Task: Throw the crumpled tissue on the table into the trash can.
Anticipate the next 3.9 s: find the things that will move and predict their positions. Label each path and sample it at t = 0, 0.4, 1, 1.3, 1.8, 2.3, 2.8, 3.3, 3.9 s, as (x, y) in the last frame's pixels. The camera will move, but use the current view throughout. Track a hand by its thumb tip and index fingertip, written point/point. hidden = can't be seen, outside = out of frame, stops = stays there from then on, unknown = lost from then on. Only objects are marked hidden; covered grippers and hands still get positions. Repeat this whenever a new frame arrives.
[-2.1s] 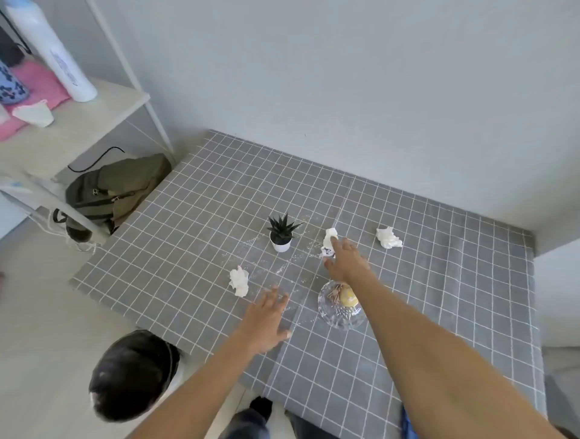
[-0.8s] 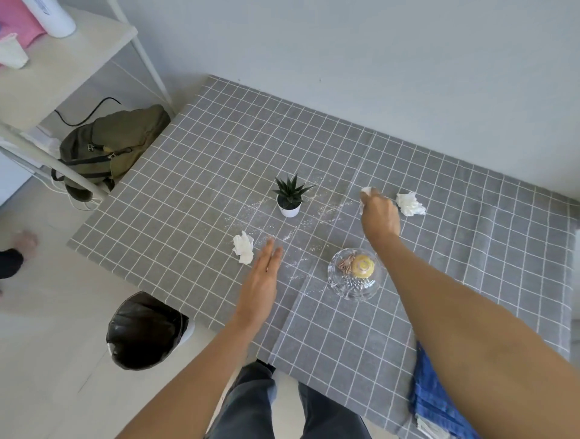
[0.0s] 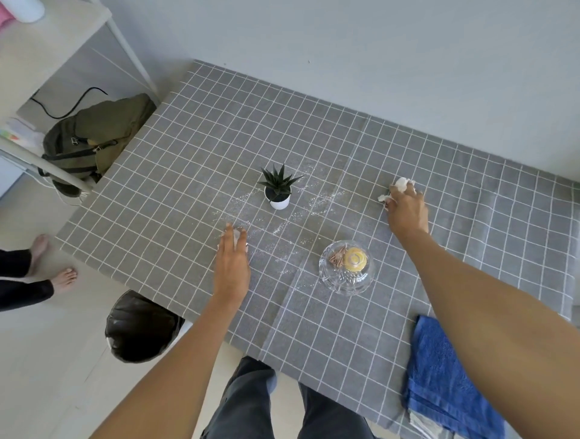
crumpled white tissue: (383, 198) (384, 204) (274, 250) (212, 276) (94, 325) (62, 329) (117, 327) hidden hidden
crumpled white tissue: (401, 185) (398, 187) (331, 204) (257, 243) (91, 300) (58, 307) (117, 310) (117, 323) (121, 323)
crumpled white tissue: (236, 236) (238, 241) (197, 238) (127, 275) (13, 366) (19, 356) (86, 343) (87, 345) (110, 336)
left hand: (242, 254)/(242, 230) (242, 266)/(244, 240) (198, 261)/(200, 231) (126, 291)/(130, 261) (16, 375)/(14, 348) (22, 365)/(17, 342) (89, 349)/(84, 333) (90, 350)/(85, 336) (111, 333)/(96, 322)
right hand: (394, 202)/(393, 187) (398, 205)/(391, 197) (333, 221)/(325, 208) (261, 263)/(254, 247) (108, 321)/(94, 302) (76, 318)/(57, 309) (128, 321)/(113, 313) (119, 329)/(113, 310) (132, 317)/(129, 299)

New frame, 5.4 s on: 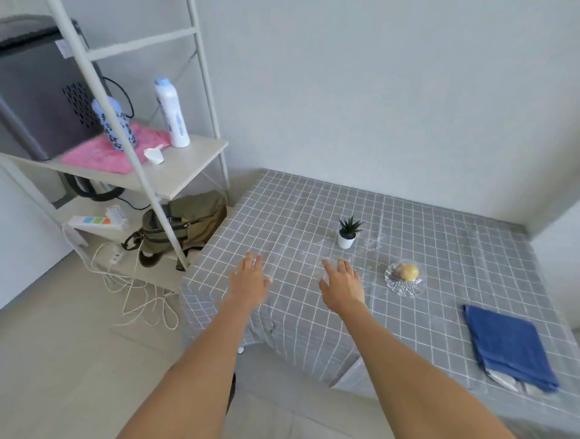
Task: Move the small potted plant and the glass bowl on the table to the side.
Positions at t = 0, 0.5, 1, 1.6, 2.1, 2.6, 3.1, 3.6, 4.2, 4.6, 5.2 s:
small plant in white pot: (347, 234) (347, 234) (347, 234) (349, 234) (351, 232) (322, 226) (278, 221) (267, 228) (261, 226) stops
glass bowl with ornaments: (405, 277) (405, 277) (405, 277) (404, 274) (403, 271) (392, 253) (330, 216) (288, 211) (274, 209) stops
left hand: (270, 275)/(259, 250) (344, 273)/(334, 251) (343, 261)/(332, 239) (360, 243)/(347, 231) (360, 239)/(351, 229) (331, 232)/(320, 223) (289, 224)/(275, 218) (278, 230)/(265, 225) (273, 227)/(258, 224) (274, 230)/(256, 225) (299, 247)/(284, 239)
right hand: (322, 275)/(327, 255) (409, 285)/(418, 267) (395, 277)/(421, 260) (383, 279)/(418, 263) (384, 276)/(416, 259) (375, 257)/(405, 242) (319, 227)/(335, 204) (281, 222)/(292, 200) (269, 222)/(275, 194) (271, 222)/(277, 193) (327, 229)/(334, 221)

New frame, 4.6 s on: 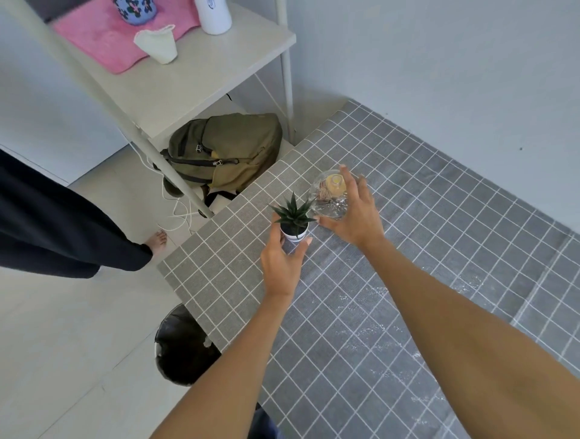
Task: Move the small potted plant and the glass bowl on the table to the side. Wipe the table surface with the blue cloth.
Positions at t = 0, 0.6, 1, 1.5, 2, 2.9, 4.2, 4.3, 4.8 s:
blue cloth: outside outside outside outside outside outside (379, 346) (383, 350) (400, 368)
left hand: (311, 239)/(286, 219) (335, 297)/(321, 263) (429, 362)/(426, 313) outside outside outside (326, 280)/(336, 250) stops
right hand: (314, 217)/(345, 166) (404, 287)/(428, 267) (500, 417)/(542, 408) outside outside outside (347, 316)/(386, 294) (355, 317)/(385, 294) (390, 330)/(426, 322)

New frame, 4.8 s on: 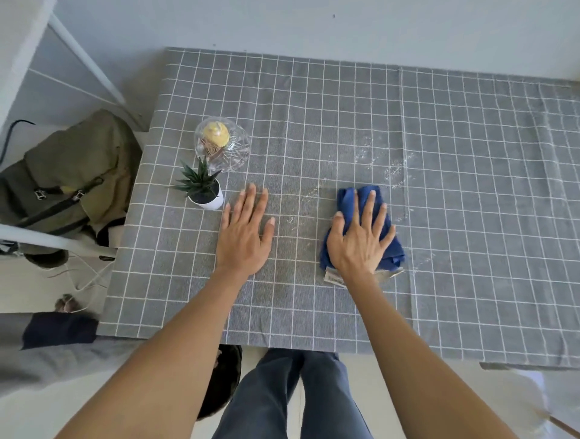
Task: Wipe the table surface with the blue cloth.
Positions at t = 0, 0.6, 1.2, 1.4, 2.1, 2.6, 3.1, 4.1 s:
blue cloth: (362, 233) (401, 239) (358, 239) (392, 242) (346, 235) (293, 235) (292, 240) (352, 226)
left hand: (269, 218)/(261, 189) (270, 219)/(262, 189) (269, 220)/(262, 190) (269, 220)/(262, 191) (256, 219)/(251, 191) (235, 230)/(234, 203) stops
right hand: (339, 216)/(356, 193) (374, 224)/(395, 202) (328, 231)/(340, 202) (366, 231)/(380, 204) (330, 222)/(337, 200) (263, 228)/(274, 198) (258, 237)/(267, 207) (331, 213)/(344, 193)

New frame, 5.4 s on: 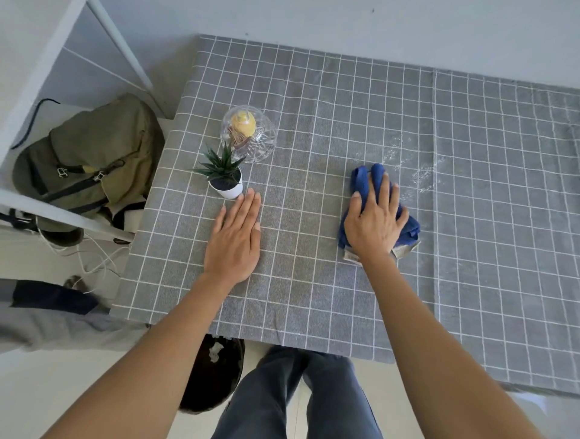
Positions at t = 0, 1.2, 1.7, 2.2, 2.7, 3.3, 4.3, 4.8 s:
blue cloth: (377, 213) (325, 243) (348, 247) (398, 239) (370, 186) (394, 183) (455, 191) (424, 182)
left hand: (255, 223)/(255, 194) (255, 222)/(254, 193) (254, 223)/(254, 195) (283, 208)/(282, 180) (310, 164)/(310, 140) (310, 166)/(310, 140) (323, 159)/(323, 134) (354, 151)/(356, 126)
right hand: (358, 197)/(369, 181) (298, 237)/(301, 211) (323, 237)/(329, 212) (380, 225)/(392, 207) (346, 171)/(353, 154) (378, 166)/(387, 159) (433, 170)/(445, 149) (396, 168)/(404, 146)

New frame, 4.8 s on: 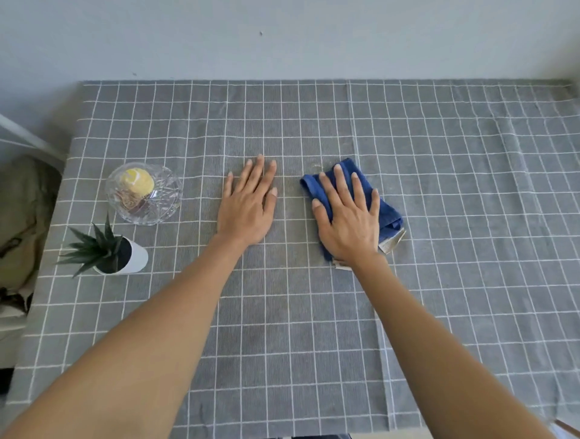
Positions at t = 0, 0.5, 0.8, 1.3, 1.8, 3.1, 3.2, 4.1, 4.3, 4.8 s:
blue cloth: (352, 210) (345, 205) (363, 200) (376, 199) (331, 220) (313, 220) (328, 218) (329, 219) (387, 217) (332, 218)
left hand: (271, 188)/(269, 160) (269, 188)/(269, 160) (269, 187)/(268, 159) (265, 188)/(267, 159) (240, 199)/(236, 171) stops
right hand: (319, 201)/(325, 173) (316, 191)/(323, 166) (336, 177)/(350, 157) (353, 178)/(366, 156) (302, 208)/(307, 183) (281, 210)/(288, 183) (299, 205)/(305, 181) (301, 206)/(307, 181) (364, 198)/(375, 177) (302, 202)/(309, 178)

